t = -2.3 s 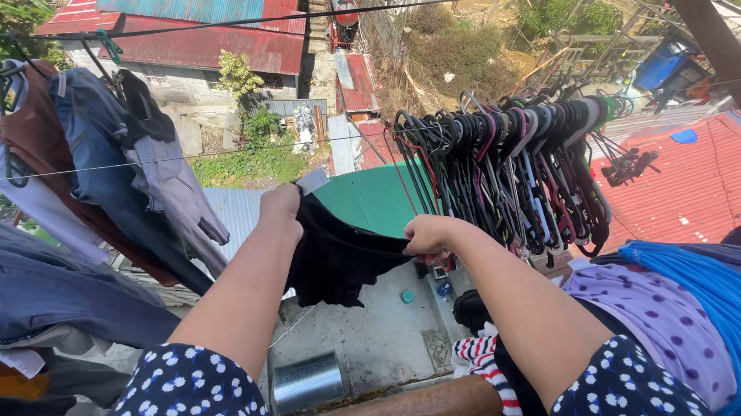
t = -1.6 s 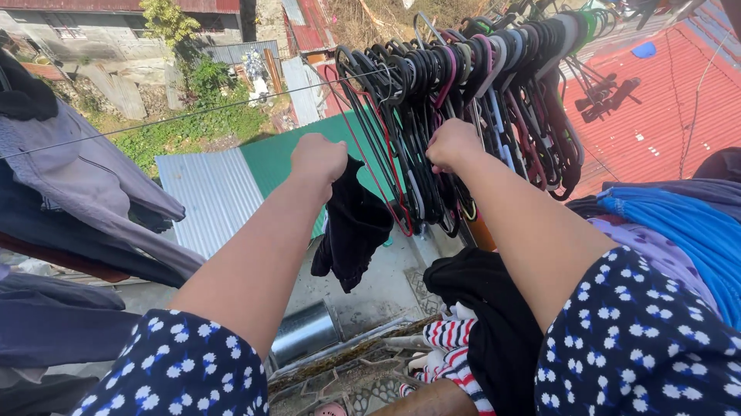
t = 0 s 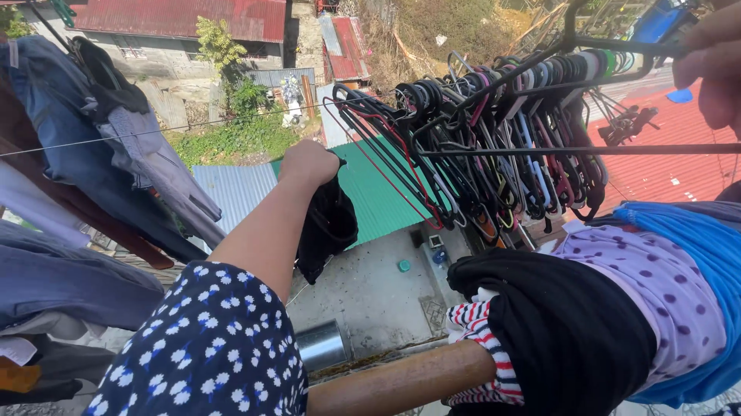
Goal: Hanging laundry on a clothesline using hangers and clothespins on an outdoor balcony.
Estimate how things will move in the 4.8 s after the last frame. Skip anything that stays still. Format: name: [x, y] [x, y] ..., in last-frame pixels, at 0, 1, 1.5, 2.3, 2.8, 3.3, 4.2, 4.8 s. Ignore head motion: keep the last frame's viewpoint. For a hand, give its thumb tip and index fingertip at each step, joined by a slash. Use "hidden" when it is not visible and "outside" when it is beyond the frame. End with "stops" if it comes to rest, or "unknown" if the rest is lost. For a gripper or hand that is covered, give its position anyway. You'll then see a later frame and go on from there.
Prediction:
black long-sleeved ruffled top: [326, 225] [287, 206] [292, 199] [275, 221] [264, 249] [284, 197] [254, 241] [261, 214]
black plastic hanger: hidden [403, 129] [406, 130] [358, 153] [322, 171] [331, 166] [323, 192] [397, 200]
left hand: [326, 164]/[323, 170] [271, 103]/[273, 106] [276, 111]/[270, 115] [260, 168]/[269, 163] [250, 164]/[244, 165] [248, 147]/[247, 145] [236, 155]/[241, 159] [326, 181]/[311, 159]

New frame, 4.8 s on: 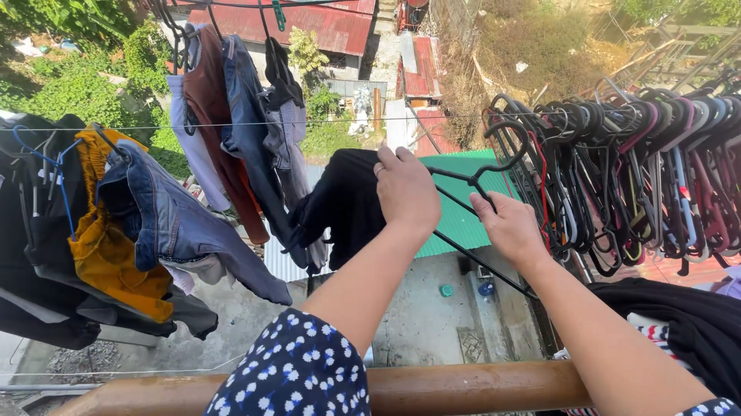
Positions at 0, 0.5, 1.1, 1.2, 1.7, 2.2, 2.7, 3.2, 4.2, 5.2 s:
black long-sleeved ruffled top: [347, 202] [374, 251] [368, 218] [377, 230] [413, 241] [395, 225] [401, 224] [384, 249] [388, 234] [402, 234]
black plastic hanger: [469, 208] [498, 195] [417, 136] [387, 115] [418, 141] [426, 142] [410, 147] [397, 158] [435, 160] [447, 182]
left hand: [409, 181]/[399, 159] [359, 200]/[359, 199] [357, 146]/[386, 153] [383, 140]/[407, 150] [420, 197]/[420, 197] [401, 183]/[402, 193] [410, 195]/[416, 207] [412, 191]/[416, 200] [370, 225]/[373, 226] [396, 199]/[399, 193]
right hand: [473, 193]/[485, 217] [513, 183]/[538, 196] [397, 188]/[419, 167] [383, 189]/[406, 160] [415, 175]/[421, 170] [412, 162]/[417, 173] [411, 188]/[407, 178] [404, 195]/[401, 194] [427, 183]/[431, 179] [439, 205]/[446, 201]

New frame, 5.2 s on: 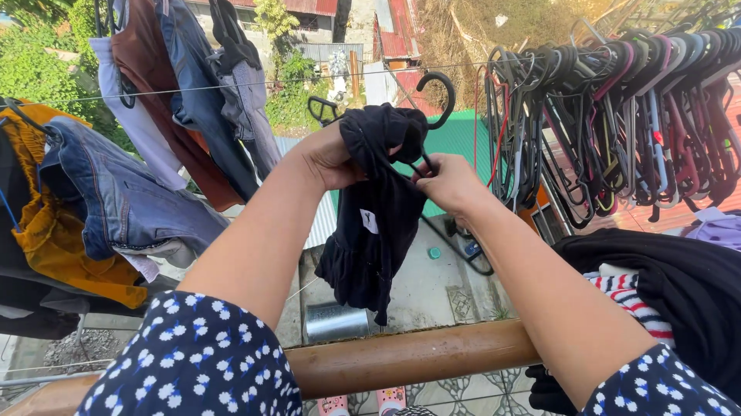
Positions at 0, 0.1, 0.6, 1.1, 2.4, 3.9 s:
black long-sleeved ruffled top: [373, 214] [379, 216] [384, 200] [395, 269] [360, 259] [318, 246]
black plastic hanger: [419, 156] [443, 135] [512, 141] [419, 178] [383, 207] [433, 177]
left hand: [364, 177]/[367, 170] [352, 183]/[357, 174] [251, 185]/[237, 184] [383, 211]/[361, 232] [315, 201]/[320, 191] [297, 174]/[297, 176]
right hand: [412, 181]/[419, 176] [456, 165]/[457, 166] [516, 161]/[511, 163] [420, 209]/[422, 199] [400, 241]/[400, 240] [453, 174]/[462, 198]

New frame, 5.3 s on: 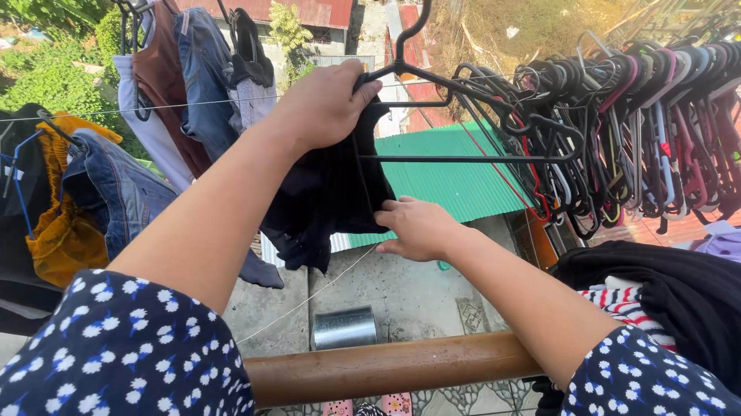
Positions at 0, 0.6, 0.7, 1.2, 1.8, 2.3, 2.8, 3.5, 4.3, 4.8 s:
black long-sleeved ruffled top: [326, 191] [373, 186] [368, 187] [428, 187] [468, 151] [481, 154] [468, 144] [472, 143] [441, 169] [408, 164]
black plastic hanger: [423, 106] [338, 128] [358, 130] [445, 92] [499, 50] [513, 62] [511, 48] [520, 33] [461, 92] [427, 73]
left hand: [376, 87]/[350, 96] [306, 131]/[294, 124] [326, 132]/[313, 128] [291, 107]/[289, 107] [309, 161]/[318, 177] [256, 150]/[247, 168] [261, 147]/[252, 164] [216, 133]/[212, 132] [237, 171]/[204, 168] [335, 75]/[316, 91]
right hand: [380, 250]/[383, 225] [461, 172]/[464, 173] [438, 183]/[435, 182] [512, 121]/[520, 127] [581, 74]/[614, 95] [578, 90]/[605, 113] [570, 87]/[609, 109] [580, 74]/[605, 90] [520, 123]/[531, 136] [498, 106]/[498, 108]

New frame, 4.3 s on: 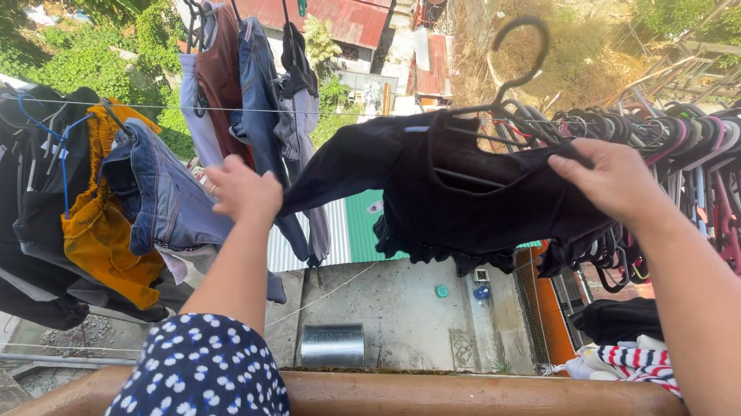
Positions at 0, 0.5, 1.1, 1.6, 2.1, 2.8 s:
black long-sleeved ruffled top: [469, 196] [439, 187] outside [440, 76] [422, 112] [357, 143]
black plastic hanger: [498, 125] [470, 103] [469, 37] outside [405, 37] [362, 43]
left hand: [268, 174]/[238, 167] [381, 96]/[360, 108] outside outside [405, 84]/[396, 72] [362, 118]/[348, 114]
right hand: [553, 161]/[562, 176] [534, 143]/[533, 144] outside [512, 32]/[518, 33] [437, 67]/[444, 68] [367, 122]/[371, 126]

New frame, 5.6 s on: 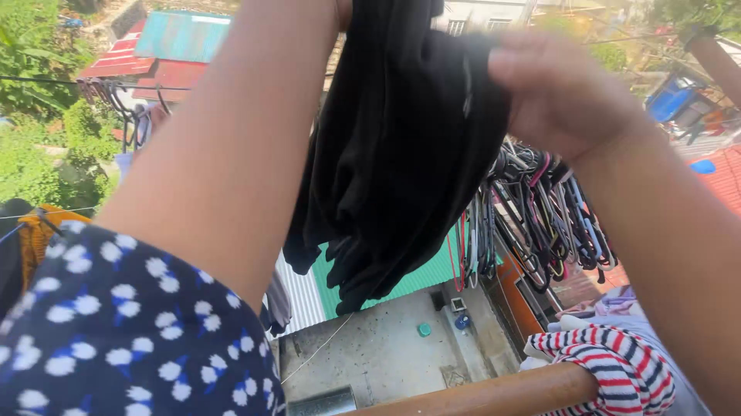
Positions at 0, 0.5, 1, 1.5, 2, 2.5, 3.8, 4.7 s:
black garment with small white logo: [399, 162] [341, 268] [350, 267] [352, 266] [334, 290] [323, 296] [311, 274] [308, 280]
red wire hanger: [457, 248] [457, 248] [457, 248] [457, 248] [429, 221] [433, 240] [393, 213] [349, 259]
left hand: outside/[435, 2] [350, 202]/[368, 190] [331, 192]/[334, 190] [311, 228]/[313, 225] [324, 238]/[324, 227] [316, 238]/[321, 235] [290, 189]/[295, 185] [314, 195]/[317, 197]

